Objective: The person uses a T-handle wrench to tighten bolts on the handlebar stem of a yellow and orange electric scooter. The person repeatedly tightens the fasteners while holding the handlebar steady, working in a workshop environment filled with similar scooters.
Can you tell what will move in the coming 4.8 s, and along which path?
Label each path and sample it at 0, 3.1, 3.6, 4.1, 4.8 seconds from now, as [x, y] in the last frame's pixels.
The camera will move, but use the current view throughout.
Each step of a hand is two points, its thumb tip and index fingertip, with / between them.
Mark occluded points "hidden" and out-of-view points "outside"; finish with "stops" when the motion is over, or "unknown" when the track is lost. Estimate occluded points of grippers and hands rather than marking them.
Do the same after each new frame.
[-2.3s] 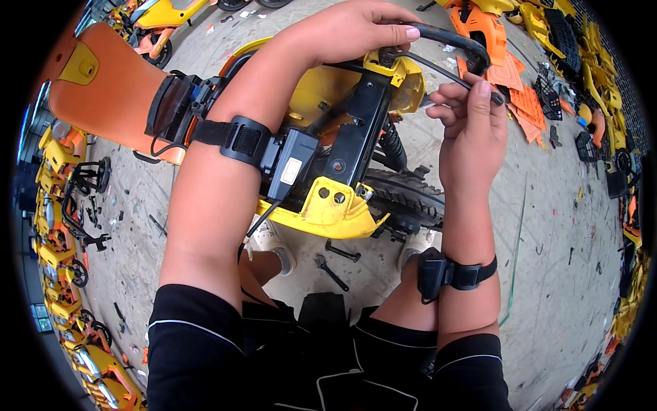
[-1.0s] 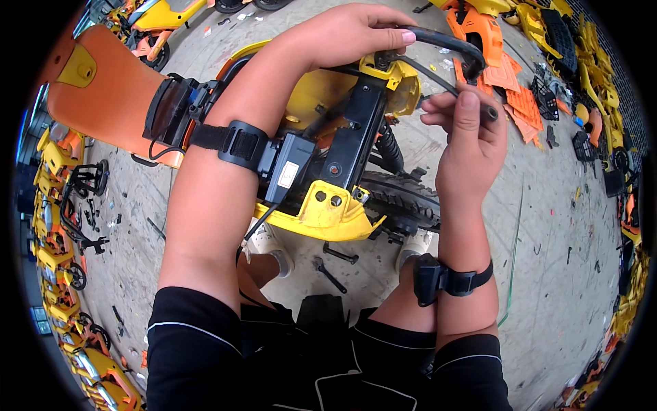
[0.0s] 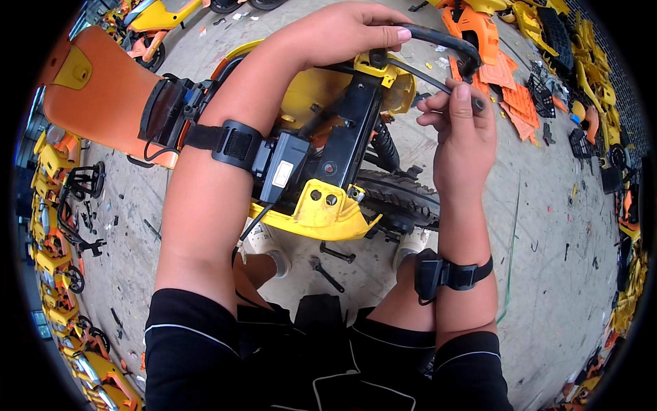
dark metal L-shaped socket wrench: [431, 80] hidden hidden [370, 77] [388, 94]
right hand: [462, 85]/[446, 83] [316, 106]/[335, 99] [326, 108]/[338, 105] [366, 124]/[377, 115] [371, 128]/[389, 109]

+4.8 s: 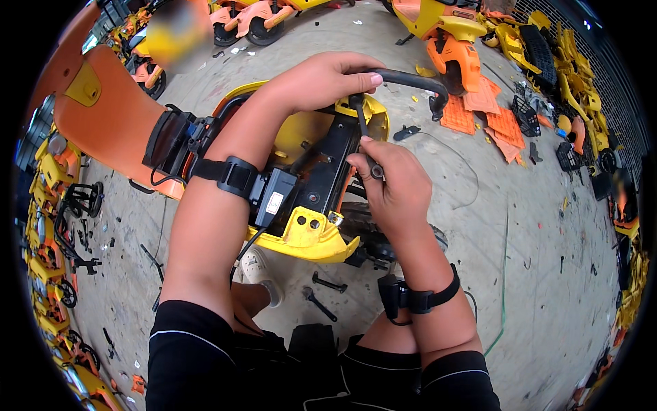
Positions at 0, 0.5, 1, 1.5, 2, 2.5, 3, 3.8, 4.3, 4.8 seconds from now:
dark metal L-shaped socket wrench: [363, 132] [377, 128] [394, 121] [394, 121] [399, 118] [363, 131] [395, 120] [372, 132] [363, 132] [350, 129]
right hand: [350, 162]/[364, 144] [373, 143]/[382, 132] [406, 134]/[406, 125] [406, 130]/[406, 124] [418, 132]/[416, 123] [349, 164]/[363, 148] [413, 130]/[410, 122] [359, 159]/[372, 142] [344, 165]/[361, 145] [334, 159]/[352, 143]

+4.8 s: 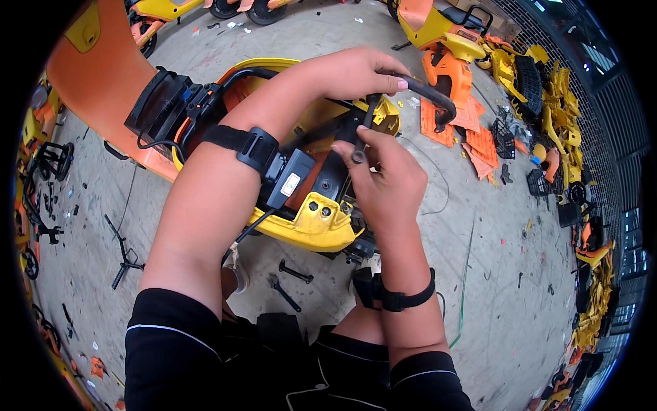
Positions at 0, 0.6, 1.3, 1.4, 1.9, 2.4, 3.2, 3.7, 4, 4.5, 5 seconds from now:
dark metal L-shaped socket wrench: [366, 124] [413, 122] [369, 129] [364, 128] [408, 109] [358, 119] [403, 117] [383, 127] [370, 125] [361, 123] [356, 119]
left hand: [405, 87]/[403, 78] [403, 86]/[402, 80] [399, 85]/[396, 79] [395, 85]/[394, 78] [359, 69]/[362, 64] [370, 71]/[373, 67] [383, 78]/[383, 74] [400, 86]/[400, 80] stops
right hand: [344, 150]/[366, 138] [426, 134]/[423, 132] [342, 154]/[361, 138] [336, 157]/[356, 140] [422, 113]/[411, 117] [333, 148]/[355, 139] [412, 121]/[404, 120] [360, 153]/[379, 137] [338, 152]/[360, 132] [328, 152]/[350, 134] [324, 143]/[344, 127]

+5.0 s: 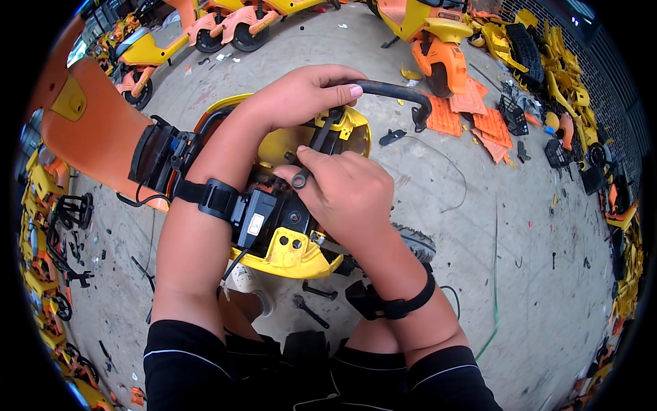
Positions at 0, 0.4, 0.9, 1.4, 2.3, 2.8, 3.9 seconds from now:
dark metal L-shaped socket wrench: [317, 142] [382, 121] [364, 137] [363, 137] [354, 145] [389, 113] [386, 123]
right hand: [291, 174]/[305, 154] [422, 116]/[397, 116] [357, 157]/[365, 142] [363, 149]/[367, 142] [343, 168]/[353, 155] [422, 122]/[403, 113] [410, 135]/[400, 127]

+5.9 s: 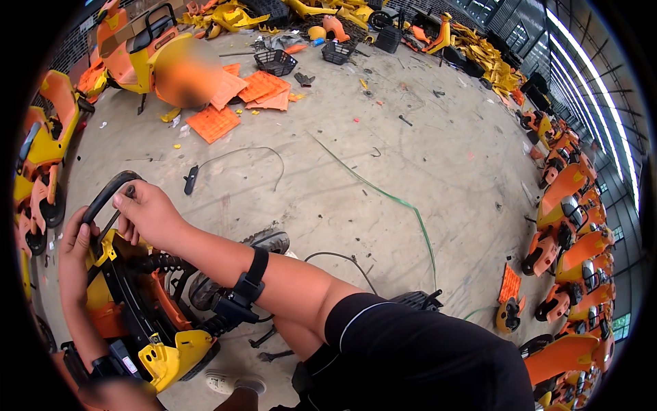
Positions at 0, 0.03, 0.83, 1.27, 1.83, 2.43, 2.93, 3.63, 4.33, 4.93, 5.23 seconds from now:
dark metal L-shaped socket wrench: [111, 221] [110, 222] [116, 266] [113, 276] [108, 280] [117, 234] [112, 273] [113, 257] [115, 261] [110, 281] [107, 285]
left hand: [85, 225]/[90, 209] [86, 224]/[90, 210] [95, 218]/[100, 203] [96, 217]/[100, 203] [95, 216]/[100, 202] [96, 216]/[100, 201] [96, 216]/[101, 200] [90, 222]/[95, 208] [96, 218]/[100, 203] [99, 216]/[103, 202] [99, 214]/[103, 201]
right hand: [115, 196]/[118, 206] [115, 197]/[118, 207] [131, 295]/[124, 275] [128, 305]/[118, 288] [122, 312]/[115, 295] [126, 237]/[129, 228] [129, 308]/[121, 287] [119, 270]/[122, 254] [130, 279]/[122, 265] [127, 314]/[115, 299] [121, 313]/[112, 299]

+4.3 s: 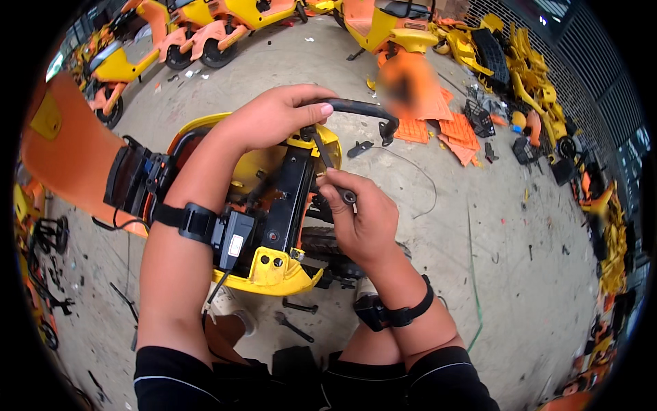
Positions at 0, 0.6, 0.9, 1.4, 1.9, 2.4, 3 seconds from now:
dark metal L-shaped socket wrench: [326, 160] [298, 166] [287, 165] [357, 134] [318, 165] [364, 135] [324, 163]
right hand: [324, 187]/[331, 171] [280, 204]/[288, 183] [270, 196]/[278, 179] [391, 138]/[378, 134] [316, 199]/[321, 182] [397, 139]/[384, 135] [315, 195]/[328, 179]

